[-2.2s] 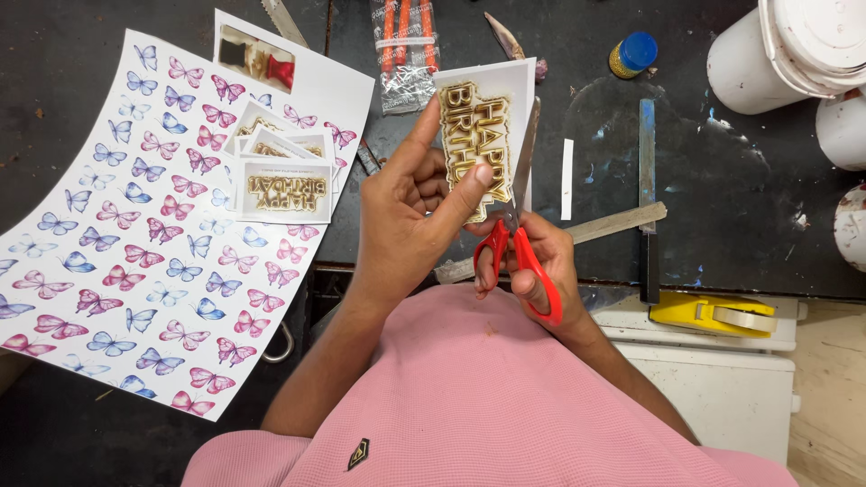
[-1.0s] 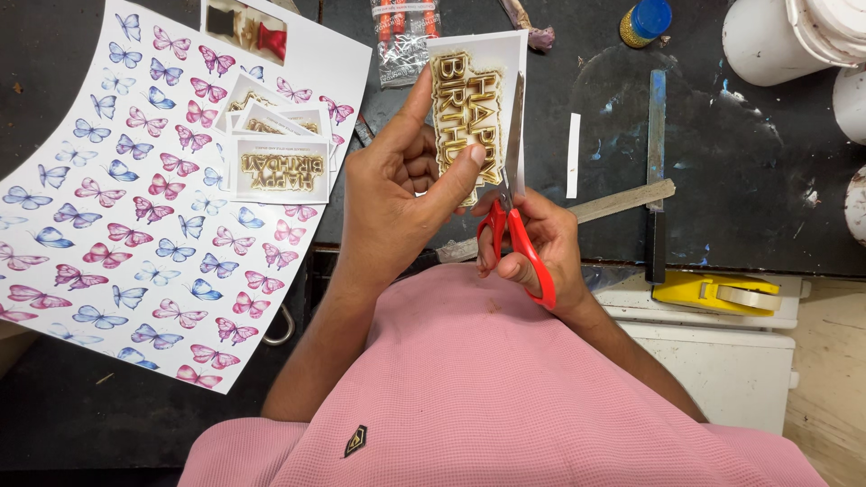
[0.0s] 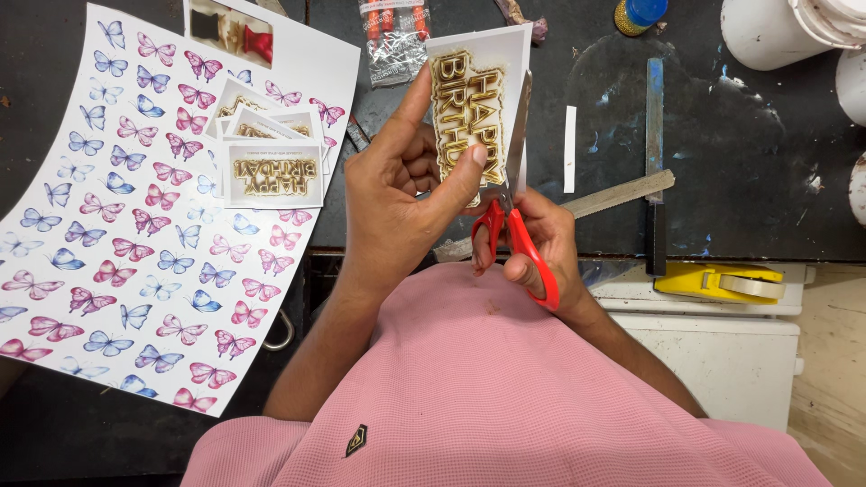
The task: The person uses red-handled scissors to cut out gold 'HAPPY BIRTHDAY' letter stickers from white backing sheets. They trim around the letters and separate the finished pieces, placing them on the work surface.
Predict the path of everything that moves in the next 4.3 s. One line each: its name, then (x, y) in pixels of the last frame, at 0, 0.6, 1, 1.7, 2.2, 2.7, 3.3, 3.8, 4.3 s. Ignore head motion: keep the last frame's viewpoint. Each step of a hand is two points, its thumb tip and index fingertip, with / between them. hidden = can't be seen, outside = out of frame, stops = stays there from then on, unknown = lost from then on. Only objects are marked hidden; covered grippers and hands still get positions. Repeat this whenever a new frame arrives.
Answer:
left hand: (475, 155)/(428, 63) (470, 156)/(424, 64) (469, 152)/(421, 60) (471, 145)/(421, 59) (476, 144)/(430, 55) (482, 145)/(434, 53) (480, 145)/(432, 56) (474, 142)/(427, 58) (472, 128)/(435, 49)
right hand: (518, 271)/(471, 204) (541, 270)/(467, 208) (527, 269)/(471, 201) (510, 258)/(473, 201) (508, 257)/(477, 200) (508, 259)/(477, 199) (503, 264)/(478, 199) (502, 261)/(480, 198) (510, 268)/(481, 207)

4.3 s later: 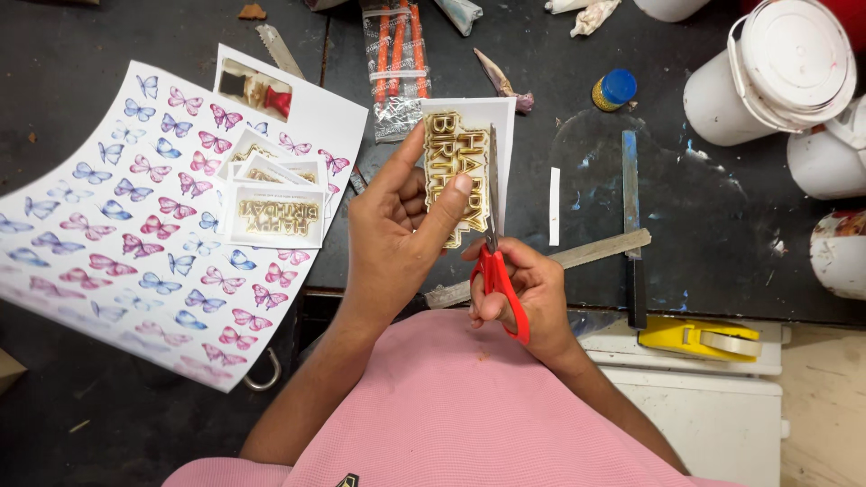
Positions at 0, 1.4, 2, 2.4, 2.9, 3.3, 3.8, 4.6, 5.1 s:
gold Happy Birthday sticker card: (464, 166) (463, 182) (456, 184) (459, 179) (476, 188) (472, 184) (471, 199) stops
left hand: (461, 186)/(429, 119) (458, 204)/(437, 130) (449, 207)/(429, 130) (451, 203)/(428, 129) (472, 206)/(456, 148) (462, 191)/(442, 135) (465, 192)/(460, 154) (464, 195)/(455, 160) (460, 193)/(454, 161)
right hand: (494, 313)/(468, 255) (504, 310)/(460, 254) (492, 315)/(457, 257) (493, 314)/(458, 254) (514, 301)/(471, 247) (510, 307)/(471, 250) (516, 307)/(470, 251) (514, 307)/(468, 251) (508, 307)/(466, 248)

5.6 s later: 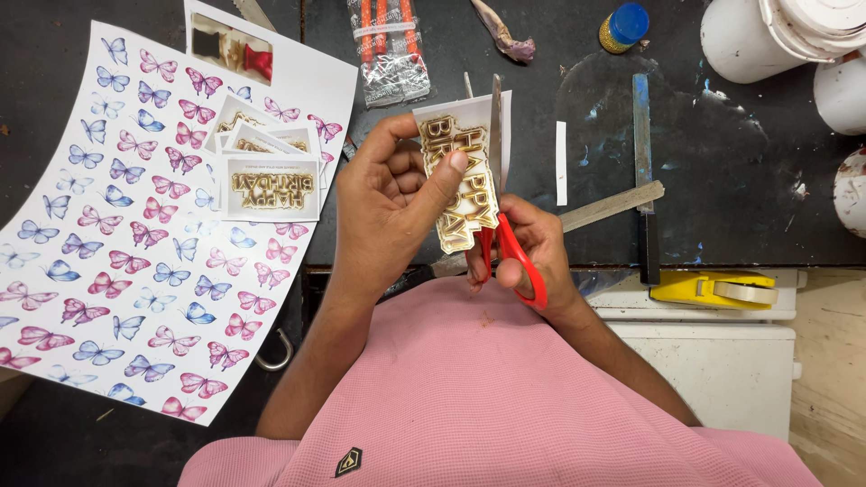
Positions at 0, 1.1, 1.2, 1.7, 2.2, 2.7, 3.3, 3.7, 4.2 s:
gold Happy Birthday sticker card: (463, 168) (479, 189) (483, 187) (472, 175) (455, 154) (460, 168) (464, 178) stops
left hand: (454, 157)/(443, 124) (476, 181)/(450, 171) (477, 180)/(454, 170) (470, 167)/(454, 135) (448, 150)/(405, 91) (455, 166)/(415, 88) (459, 177)/(426, 98) (454, 184)/(422, 101) (454, 185)/(423, 103)
right hand: (516, 278)/(467, 215) (538, 278)/(469, 229) (535, 274)/(469, 223) (522, 276)/(474, 218) (494, 250)/(464, 225) (548, 256)/(461, 207) (525, 254)/(465, 226) (505, 254)/(459, 231) (523, 283)/(460, 227)

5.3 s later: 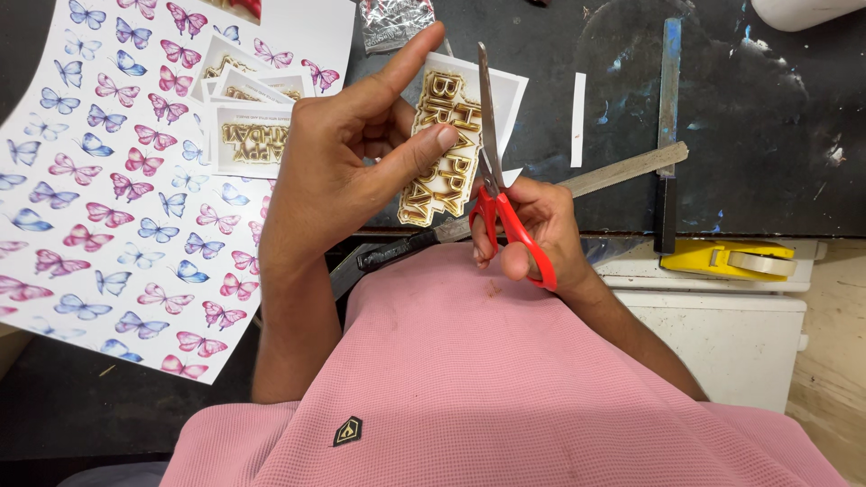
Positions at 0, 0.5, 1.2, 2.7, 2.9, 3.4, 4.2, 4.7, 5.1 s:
red-handled scissors: (494, 183) (495, 181) (512, 166) (513, 166) (510, 165) (511, 161) (511, 157) (504, 159) (503, 163)
gold Happy Birthday sticker card: (456, 139) (458, 140) (480, 134) (479, 142) (475, 142) (482, 141) (480, 138) (465, 135) (464, 131)
left hand: (451, 141)/(429, 38) (454, 144)/(432, 34) (475, 133)/(440, 36) (472, 135)/(441, 46) (469, 137)/(443, 58) (478, 136)/(443, 71) (475, 132)/(437, 69) (453, 123)/(395, 42) (455, 122)/(418, 46)
right hand: (525, 270)/(469, 200) (526, 262)/(473, 212) (542, 244)/(479, 197) (552, 242)/(477, 158) (545, 238)/(480, 147) (518, 216)/(482, 165) (527, 235)/(482, 181) (518, 244)/(473, 178) (528, 239)/(479, 185)

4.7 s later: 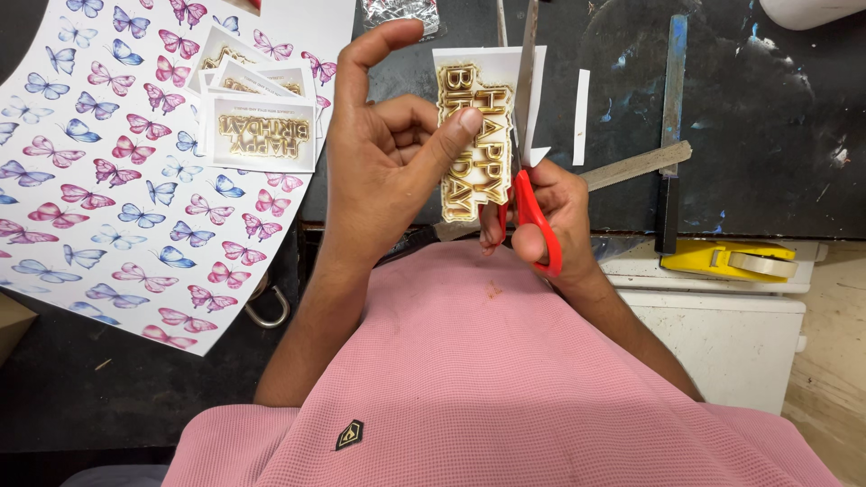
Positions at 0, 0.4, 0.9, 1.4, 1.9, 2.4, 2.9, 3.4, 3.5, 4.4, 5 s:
red-handled scissors: (520, 156) (519, 160) (511, 168) (512, 167) (510, 171) (507, 168) (521, 162) (536, 155) (536, 155) (536, 165) (531, 158)
gold Happy Birthday sticker card: (482, 130) (482, 126) (473, 133) (473, 135) (473, 136) (472, 139) (489, 143) (501, 149) (503, 148) (516, 169) (513, 162)
left hand: (470, 117)/(412, 31) (473, 116)/(437, 35) (467, 125)/(441, 44) (470, 130)/(443, 45) (468, 132)/(446, 45) (469, 132)/(447, 35) (481, 131)/(452, 46) (499, 140)/(451, 76) (502, 141)/(453, 80) (496, 129)/(452, 104) (495, 128)/(454, 101)
right hand: (533, 245)/(486, 174) (544, 240)/(492, 181) (540, 252)/(487, 181) (548, 249)/(480, 185) (538, 252)/(483, 187) (527, 255)/(481, 182) (552, 240)/(488, 179) (576, 237)/(496, 162) (574, 238)/(495, 168) (570, 253)/(502, 178) (511, 223)/(490, 182)

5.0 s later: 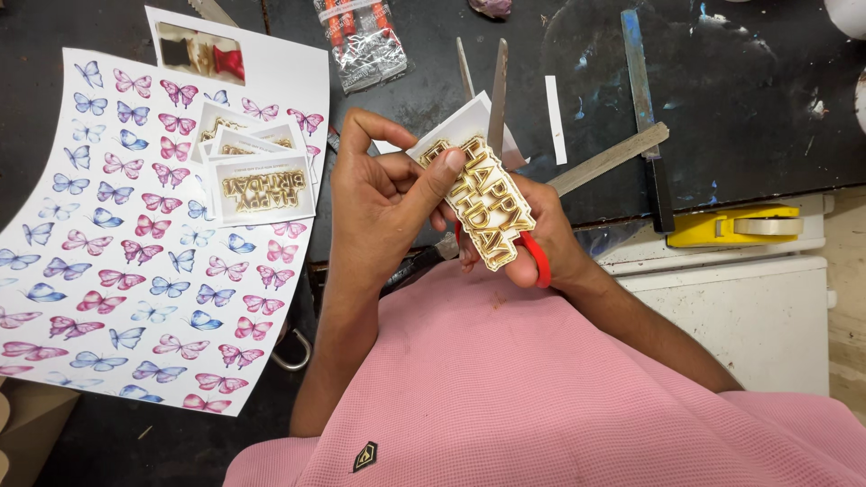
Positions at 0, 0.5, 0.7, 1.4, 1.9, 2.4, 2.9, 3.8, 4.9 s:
red-handled scissors: (494, 174) (487, 171) (487, 175) (470, 174) (460, 175) (459, 174) (462, 170) (454, 183) (447, 187)
gold Happy Birthday sticker card: (474, 181) (461, 176) (453, 175) (422, 151) (408, 151) (405, 150) (407, 146) (375, 147) (363, 157)
left hand: (450, 155)/(411, 137) (437, 147)/(398, 128) (426, 141)/(389, 111) (431, 150)/(372, 87) (419, 156)/(362, 80) (419, 156)/(361, 78) (411, 159)/(342, 78) (376, 147)/(351, 111) (370, 153)/(347, 115)
right hand: (485, 237)/(463, 202) (513, 261)/(461, 188) (526, 265)/(465, 190) (501, 257)/(453, 196) (488, 254)/(444, 196) (488, 255)/(442, 194) (487, 249)/(444, 189) (477, 260)/(440, 201) (469, 263)/(436, 203)

